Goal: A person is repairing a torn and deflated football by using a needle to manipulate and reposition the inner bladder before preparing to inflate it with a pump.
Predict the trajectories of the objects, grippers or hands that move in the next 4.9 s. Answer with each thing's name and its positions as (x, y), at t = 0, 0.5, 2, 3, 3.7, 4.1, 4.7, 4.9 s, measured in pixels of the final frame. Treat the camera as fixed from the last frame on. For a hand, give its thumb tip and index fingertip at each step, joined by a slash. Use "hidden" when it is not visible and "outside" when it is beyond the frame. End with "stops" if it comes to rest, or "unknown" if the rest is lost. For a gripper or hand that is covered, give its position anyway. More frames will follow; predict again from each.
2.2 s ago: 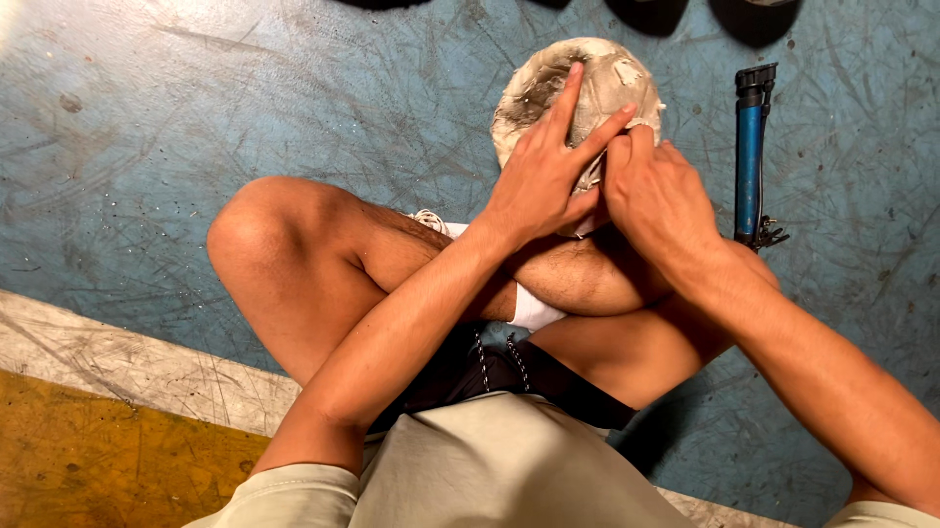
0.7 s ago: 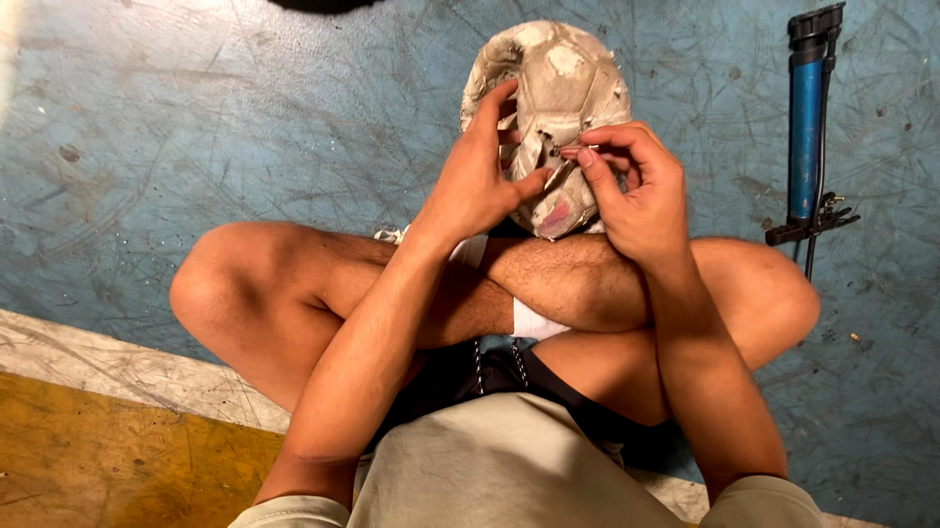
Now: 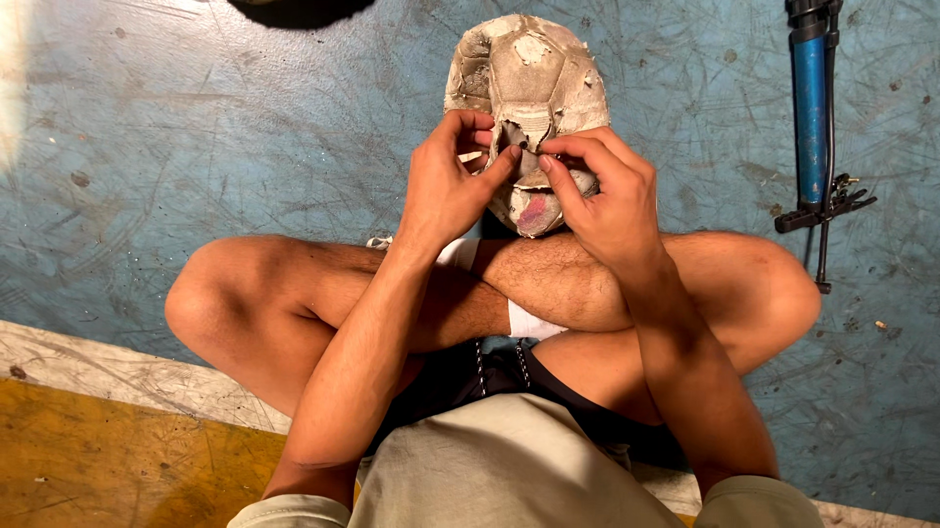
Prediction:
torn off-white deflated football: (529, 123) (524, 125) (518, 127) (519, 132) (512, 139) (501, 139) stops
small metal inflation needle: (538, 153) (533, 145) (517, 152) (523, 183) (512, 194) hidden hidden hidden
left hand: (518, 154)/(491, 126) (514, 154)/(492, 132) (504, 155)/(488, 139) (514, 180)/(493, 159) (499, 194)/(485, 177) (498, 193)/(474, 178) stops
right hand: (546, 156)/(543, 147) (548, 145)/(542, 140) (528, 160)/(523, 143) (533, 175)/(594, 87) (524, 189)/(575, 82) (520, 187)/(546, 137) (514, 179)/(530, 159) (510, 178)/(527, 151)

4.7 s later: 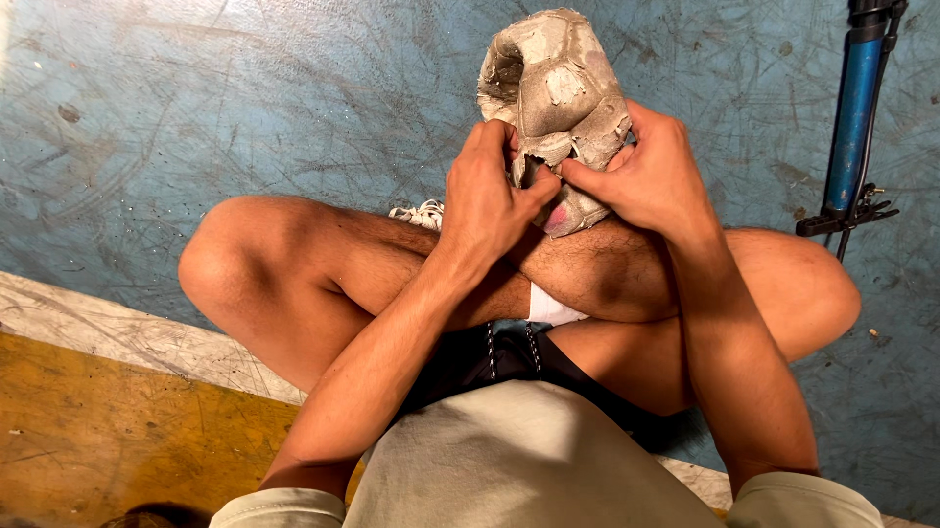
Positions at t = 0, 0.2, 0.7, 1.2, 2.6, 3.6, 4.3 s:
torn off-white deflated football: (555, 117) (556, 119) (567, 111) (569, 97) (570, 90) (456, 61) (456, 61)
blue hand pump with hose: (853, 123) (853, 123) (853, 123) (853, 123) (853, 123) (863, 137) (786, 123)
left hand: (544, 171)/(516, 155) (544, 170)/(515, 154) (548, 170)/(526, 143) (546, 152)/(534, 120) (546, 144)/(534, 140) (718, 109)/(710, 82) (772, 123)/(811, 107)
right hand: (564, 161)/(584, 141) (560, 160)/(581, 132) (575, 154)/(599, 110) (584, 154)/(622, 140) (578, 145)/(581, 138) (850, 242)/(899, 231) (806, 207)/(852, 191)

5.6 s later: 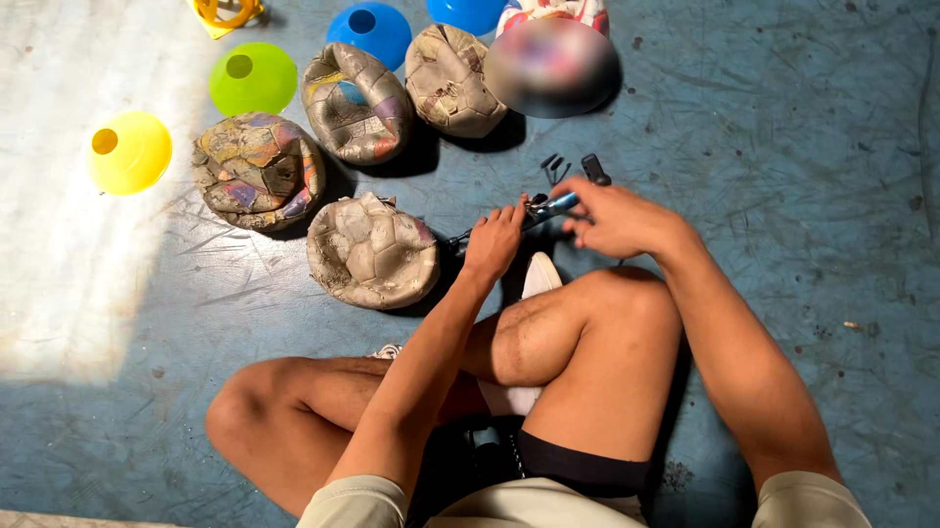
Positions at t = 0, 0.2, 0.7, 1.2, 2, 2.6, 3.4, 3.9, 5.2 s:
torn off-white deflated football: (373, 252) (373, 252) (374, 243) (388, 245) (394, 213) (391, 208) (392, 204) (392, 206) (400, 209)
blue hand pump with hose: (535, 214) (517, 227) (496, 216) (493, 205) (507, 207) (471, 205) (480, 210) (482, 209) (470, 203)
left hand: (521, 230)/(523, 207) (521, 236)/(511, 219) (351, 261)/(346, 233) (372, 226)/(326, 197) (359, 226)/(346, 197) (359, 221)/(360, 217) (368, 229)/(363, 186) (376, 226)/(359, 212) (394, 224)/(376, 199)
right hand: (579, 219)/(562, 188) (539, 224)/(521, 229) (431, 211)/(427, 175) (392, 204)/(411, 184) (428, 236)/(413, 216) (367, 247)/(358, 229) (395, 251)/(383, 231) (391, 226)/(381, 195) (390, 214)/(387, 193)

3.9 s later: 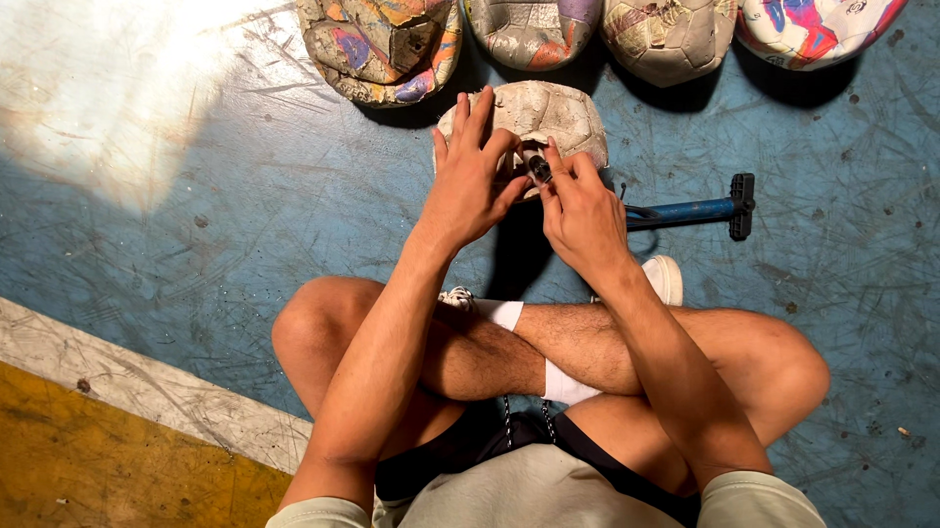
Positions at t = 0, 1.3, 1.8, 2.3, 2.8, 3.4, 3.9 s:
blue hand pump with hose: (661, 214) (664, 213) (666, 215) (664, 215) (675, 214) (684, 214) (682, 214)
left hand: (524, 181)/(512, 155) (549, 189)/(540, 148) (545, 183)/(530, 161) (543, 188)/(565, 159) (544, 182)/(557, 168) (551, 198)/(542, 129) (550, 212)/(535, 119)
right hand: (541, 187)/(545, 144) (557, 180)/(568, 155) (556, 193)/(568, 152) (581, 187)/(576, 147) (581, 189)/(572, 155) (570, 182)/(572, 165) (571, 184)/(587, 169)

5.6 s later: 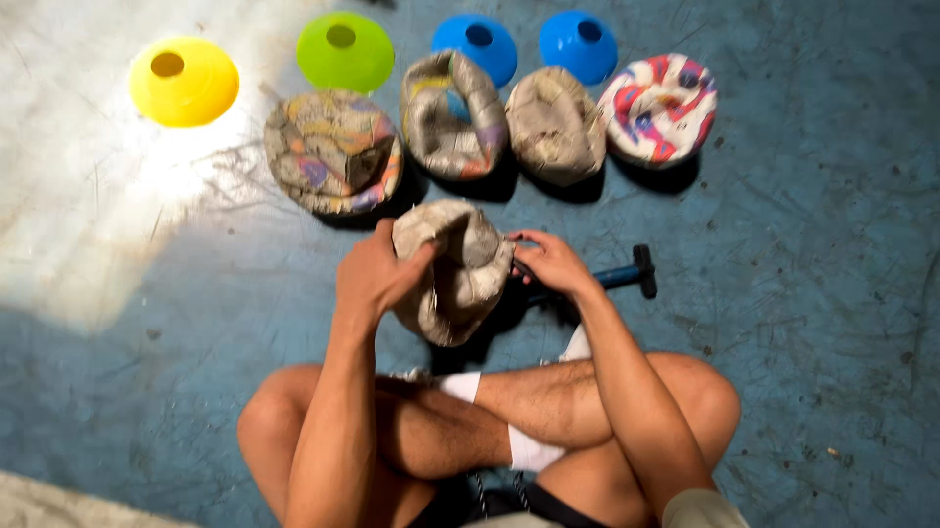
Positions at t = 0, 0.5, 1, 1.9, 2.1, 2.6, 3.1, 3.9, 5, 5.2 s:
torn off-white deflated football: (451, 271) (439, 258) (457, 264) (457, 235) stops
blue hand pump with hose: (599, 282) (586, 282) (579, 283) (579, 343) (557, 354) (549, 345) (532, 324) (452, 301) (465, 314) (464, 319)
left hand: (438, 245)/(402, 229) (409, 199)/(379, 211) (428, 227)/(383, 230) (479, 326)/(463, 274) (427, 303)/(428, 309) (424, 287)/(413, 309) (455, 317)/(441, 322) (400, 221)/(396, 226) (426, 248)/(416, 228) (424, 251)/(414, 230)
right hand: (514, 243)/(512, 236) (506, 232)/(517, 216) (615, 248)/(621, 221) (663, 381)/(639, 361) (659, 398)/(612, 350) (700, 306)/(611, 336) (612, 290)/(578, 281) (522, 208)/(534, 204) (501, 184)/(500, 175) (492, 195)/(488, 185)

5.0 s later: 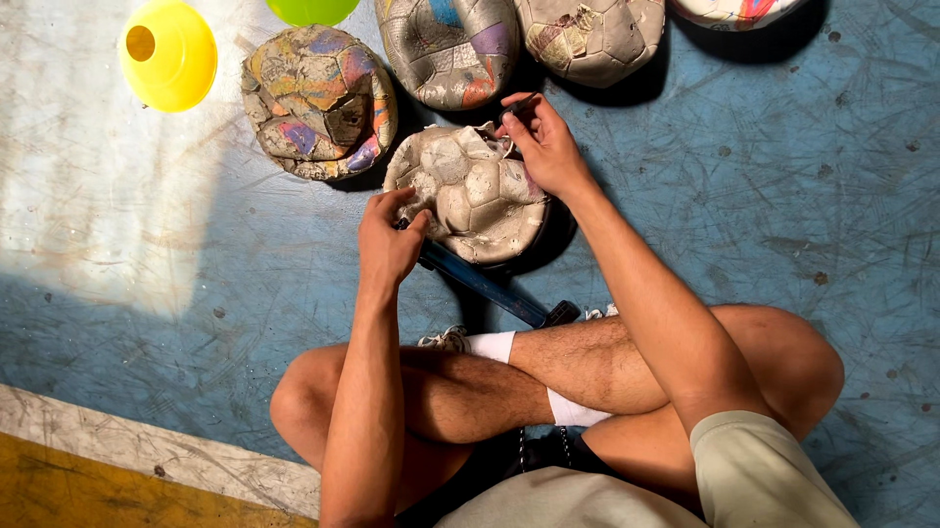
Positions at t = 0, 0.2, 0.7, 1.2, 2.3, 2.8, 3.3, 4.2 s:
blue hand pump with hose: (482, 282) (485, 283) (483, 282) (485, 283) (488, 262) (517, 228) (530, 222) (496, 232)
left hand: (427, 213)/(415, 189) (428, 215)/(415, 191) (428, 212)/(417, 190) (426, 197)/(425, 208) (380, 191)/(393, 221) (369, 198)/(392, 235) (368, 207)/(389, 234) (354, 214)/(375, 246)
right hand: (505, 117)/(504, 105) (500, 131)/(496, 117) (492, 137)/(493, 112) (488, 146)/(495, 134) (547, 130)/(547, 121) (621, 184)/(624, 178) (650, 168)/(654, 156) (627, 160)/(629, 149)

